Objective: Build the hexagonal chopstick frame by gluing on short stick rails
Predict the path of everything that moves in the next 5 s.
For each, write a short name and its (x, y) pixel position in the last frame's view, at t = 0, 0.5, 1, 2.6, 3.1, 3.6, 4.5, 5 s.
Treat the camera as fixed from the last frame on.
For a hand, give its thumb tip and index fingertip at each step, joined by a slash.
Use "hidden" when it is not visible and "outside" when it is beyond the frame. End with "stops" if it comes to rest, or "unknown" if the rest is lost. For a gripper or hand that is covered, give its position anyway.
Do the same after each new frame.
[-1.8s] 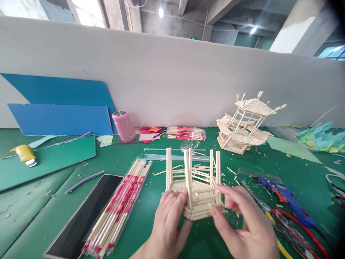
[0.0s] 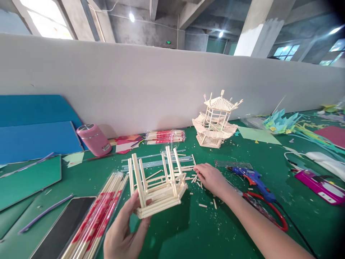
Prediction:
hexagonal chopstick frame: (158, 191) (153, 196) (148, 200) hidden hidden (152, 202) (157, 196) (151, 200)
right hand: (194, 176)/(193, 170) (200, 184)/(200, 181) (186, 181)/(184, 175) (188, 166)/(187, 161) (188, 167)/(187, 162) (186, 167)/(185, 162) (183, 193)/(172, 192) (176, 195)/(165, 196)

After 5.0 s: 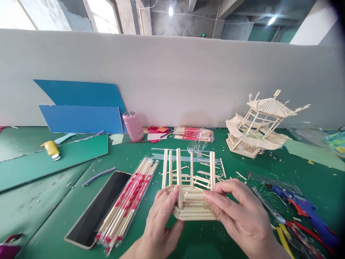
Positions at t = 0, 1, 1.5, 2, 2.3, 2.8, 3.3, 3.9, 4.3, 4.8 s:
hexagonal chopstick frame: (191, 194) (192, 199) (192, 208) (192, 216) (195, 222) (191, 212) (190, 210) stops
short wooden stick: (195, 196) (196, 202) (230, 236) outside (302, 257) (231, 215) (245, 224) outside outside outside
left hand: (176, 213)/(177, 190) (177, 217)/(184, 197) (177, 237)/(181, 218) (178, 247)/(185, 244) outside outside outside outside outside outside
right hand: (216, 198)/(205, 194) (219, 206)/(208, 202) (240, 239)/(236, 236) outside outside (235, 226)/(232, 219) (252, 232)/(247, 222) outside unknown

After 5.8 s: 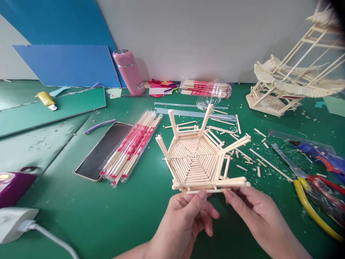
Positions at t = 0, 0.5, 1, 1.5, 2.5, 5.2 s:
left hand: (208, 189)/(219, 214) (208, 189)/(216, 200) (208, 190)/(215, 198) (209, 189)/(214, 202) unknown
right hand: (226, 192)/(222, 197) (226, 191)/(222, 196) (226, 192)/(223, 198) (228, 194)/(225, 204) (227, 194)/(225, 188) (217, 188)/(213, 186)

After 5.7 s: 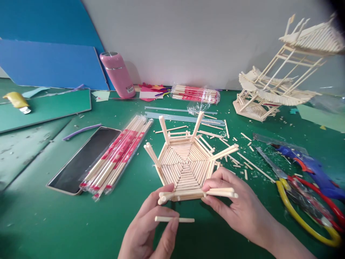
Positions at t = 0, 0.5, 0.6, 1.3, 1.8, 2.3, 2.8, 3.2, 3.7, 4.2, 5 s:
short wooden stick: hidden (195, 229) (196, 222) (197, 204) (196, 201) (195, 200) (195, 201) (196, 200) (197, 200) (197, 200) (199, 209)
right hand: (207, 196)/(202, 192) (224, 227)/(220, 222) (221, 232)/(217, 226) (219, 207)/(217, 203) (218, 201)/(216, 198) (218, 204)/(213, 198) (219, 203)/(214, 199) (218, 202)/(214, 198) (219, 205)/(214, 199) (218, 203)/(212, 198) (219, 214)/(215, 210)

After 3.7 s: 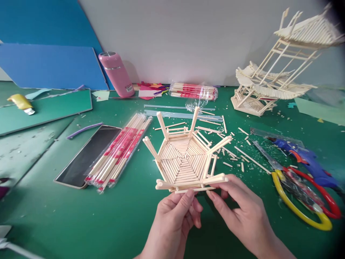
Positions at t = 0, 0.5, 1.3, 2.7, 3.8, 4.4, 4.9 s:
short wooden stick: (194, 190) (194, 190) (196, 197) outside (184, 220) (178, 213) (177, 209)
left hand: (196, 188)/(202, 207) (196, 189)/(200, 207) (197, 198)/(201, 211) outside (173, 210)/(182, 216) (171, 206)/(180, 205) (169, 211)/(181, 199)
right hand: (215, 194)/(210, 189) (214, 193)/(209, 187) (215, 202)/(211, 199) (252, 256)/(245, 249) (209, 186)/(197, 182) (208, 182)/(197, 186) (208, 184)/(200, 189)

